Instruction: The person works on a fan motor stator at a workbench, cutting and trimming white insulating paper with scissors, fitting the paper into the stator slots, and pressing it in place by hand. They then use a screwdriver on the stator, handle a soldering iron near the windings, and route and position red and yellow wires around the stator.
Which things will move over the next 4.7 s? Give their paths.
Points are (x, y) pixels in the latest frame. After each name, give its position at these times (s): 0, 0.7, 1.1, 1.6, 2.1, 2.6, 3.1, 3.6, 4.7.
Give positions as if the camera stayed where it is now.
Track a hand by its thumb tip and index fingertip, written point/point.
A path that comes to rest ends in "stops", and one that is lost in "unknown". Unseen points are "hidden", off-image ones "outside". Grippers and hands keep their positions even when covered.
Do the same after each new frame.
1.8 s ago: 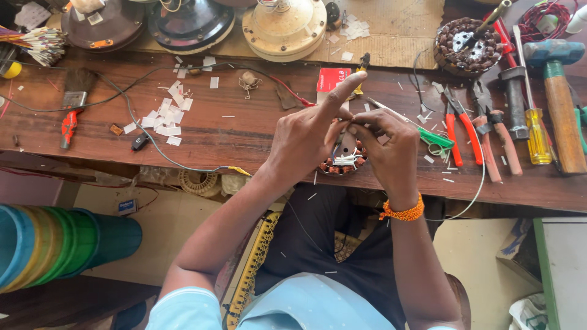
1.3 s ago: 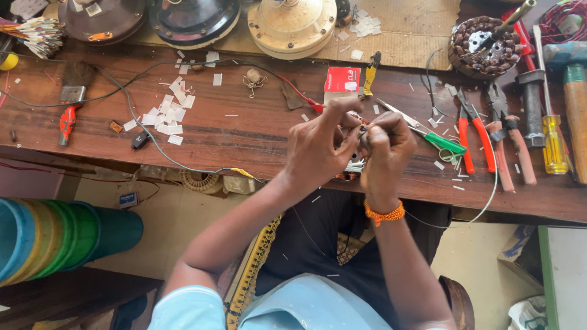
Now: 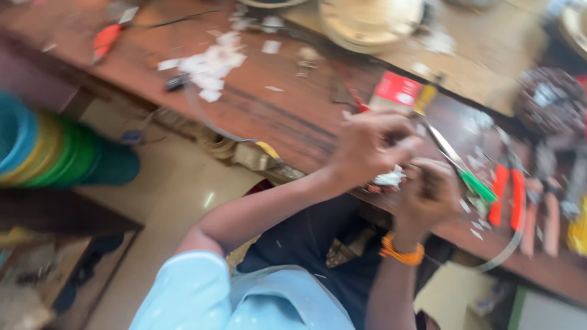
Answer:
copper-wound fan stator with white sleeves: (385, 172) (380, 163) (376, 161) (385, 163) (380, 153) (384, 154) (385, 160) (374, 157) (373, 152)
left hand: (415, 141)/(412, 136) (388, 150)/(393, 150) (383, 149)/(391, 152) (389, 174)/(401, 137) (380, 146)/(392, 94) (389, 150)/(393, 106) (390, 147)/(405, 125) (375, 127)/(394, 125) (375, 135)/(379, 132)
right hand: (416, 164)/(416, 166) (396, 164)/(407, 157) (413, 168)/(401, 172) (449, 195)/(437, 193) (435, 203)/(429, 204) (432, 185)/(433, 184) (406, 144)/(417, 138) (393, 146)/(395, 143) (394, 148)/(400, 140)

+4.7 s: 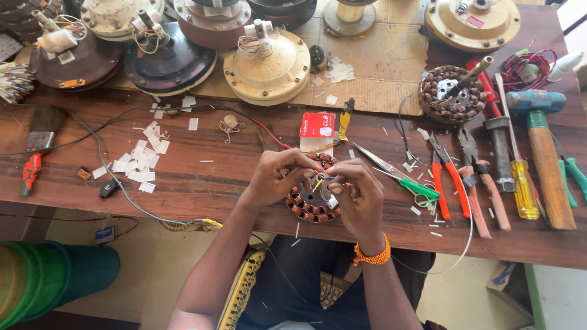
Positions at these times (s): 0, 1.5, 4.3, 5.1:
red test probe lead: hidden hidden (86, 261) (28, 326)
red test probe lead: hidden hidden (88, 258) (34, 321)
left hand: (312, 172)/(315, 168) (276, 140)/(282, 145) (113, 248)/(118, 235) outside
right hand: (328, 182)/(333, 171) (343, 167)/(340, 166) (368, 202)/(365, 199) (52, 240)/(55, 249)

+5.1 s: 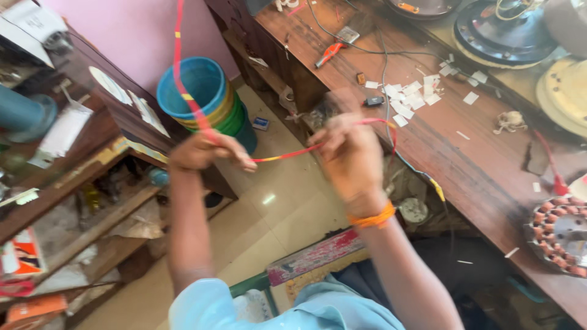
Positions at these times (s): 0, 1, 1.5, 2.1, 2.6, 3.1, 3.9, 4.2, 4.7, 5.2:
red test probe lead: (289, 154) (567, 151) (467, 213) (431, 224) (440, 244) (478, 283) (542, 233) (552, 243) (555, 246) (554, 239)
red test probe lead: (293, 154) (585, 174) (485, 227) (436, 233) (456, 252) (499, 288) outside outside outside outside
left hand: (224, 156)/(242, 160) (421, 244)/(410, 266) (428, 247)/(449, 228) (423, 217)/(432, 214) (461, 261)/(466, 263) (493, 301)/(498, 300) (520, 233)/(523, 225) (532, 248)/(534, 242) (536, 253)/(539, 245) (540, 244)/(541, 237)
right hand: (346, 112)/(340, 119) (540, 190)/(530, 152) (455, 278)/(439, 279) (451, 274)/(431, 276) (463, 282)/(441, 283) (489, 306)/(472, 296) outside outside outside outside

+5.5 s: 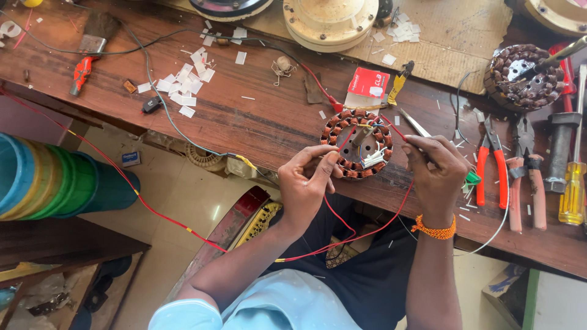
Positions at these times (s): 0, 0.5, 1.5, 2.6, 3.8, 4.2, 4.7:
red test probe lead: (342, 147) (359, 161) (356, 160) (343, 152) (354, 154) (349, 149) (343, 139)
left hand: (333, 155)/(337, 149) (355, 166)/(360, 163) (347, 168)/(351, 167) (339, 158)/(332, 153) (348, 165)/(342, 156) (342, 160)/(337, 152) (337, 150)/(334, 142)

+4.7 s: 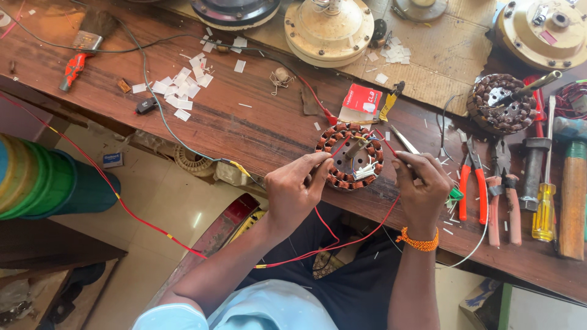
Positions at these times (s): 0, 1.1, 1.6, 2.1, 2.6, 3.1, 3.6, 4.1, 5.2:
red test probe lead: (336, 152) (378, 168) (355, 180) (339, 163) (343, 166) (336, 162) (346, 166) (341, 164) (341, 167)
left hand: (330, 162)/(327, 154) (376, 178)/(381, 180) (355, 193)/(356, 179) (334, 171)/(336, 167) (341, 175)/(334, 170) (333, 172)/(327, 167) (346, 176)/(338, 175) (339, 172)/(332, 167) (335, 177)/(330, 168)
right hand: (394, 160)/(399, 153) (392, 161)/(397, 154) (393, 161)/(399, 154) (396, 160)/(401, 153) (396, 161)/(401, 154) (404, 163)/(409, 157) (405, 163)/(410, 158) (405, 163)/(409, 158) (395, 159)/(400, 152)

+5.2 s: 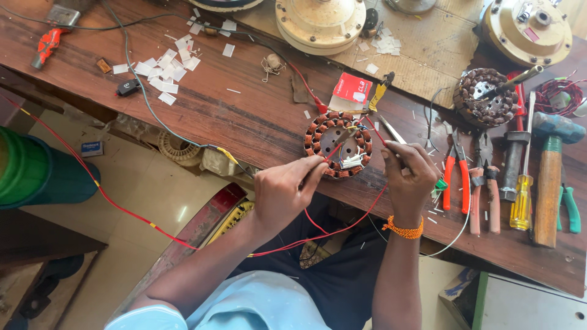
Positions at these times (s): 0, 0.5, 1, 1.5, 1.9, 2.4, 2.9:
red test probe lead: (330, 155) (328, 142) (335, 152) (358, 153) (356, 152) (326, 148) (326, 147)
left hand: (324, 165)/(320, 157) (325, 150)/(321, 142) (330, 162)/(326, 153) (359, 156)/(363, 152) (355, 157)/(360, 155) (323, 156)/(318, 151) (324, 155)/(317, 150)

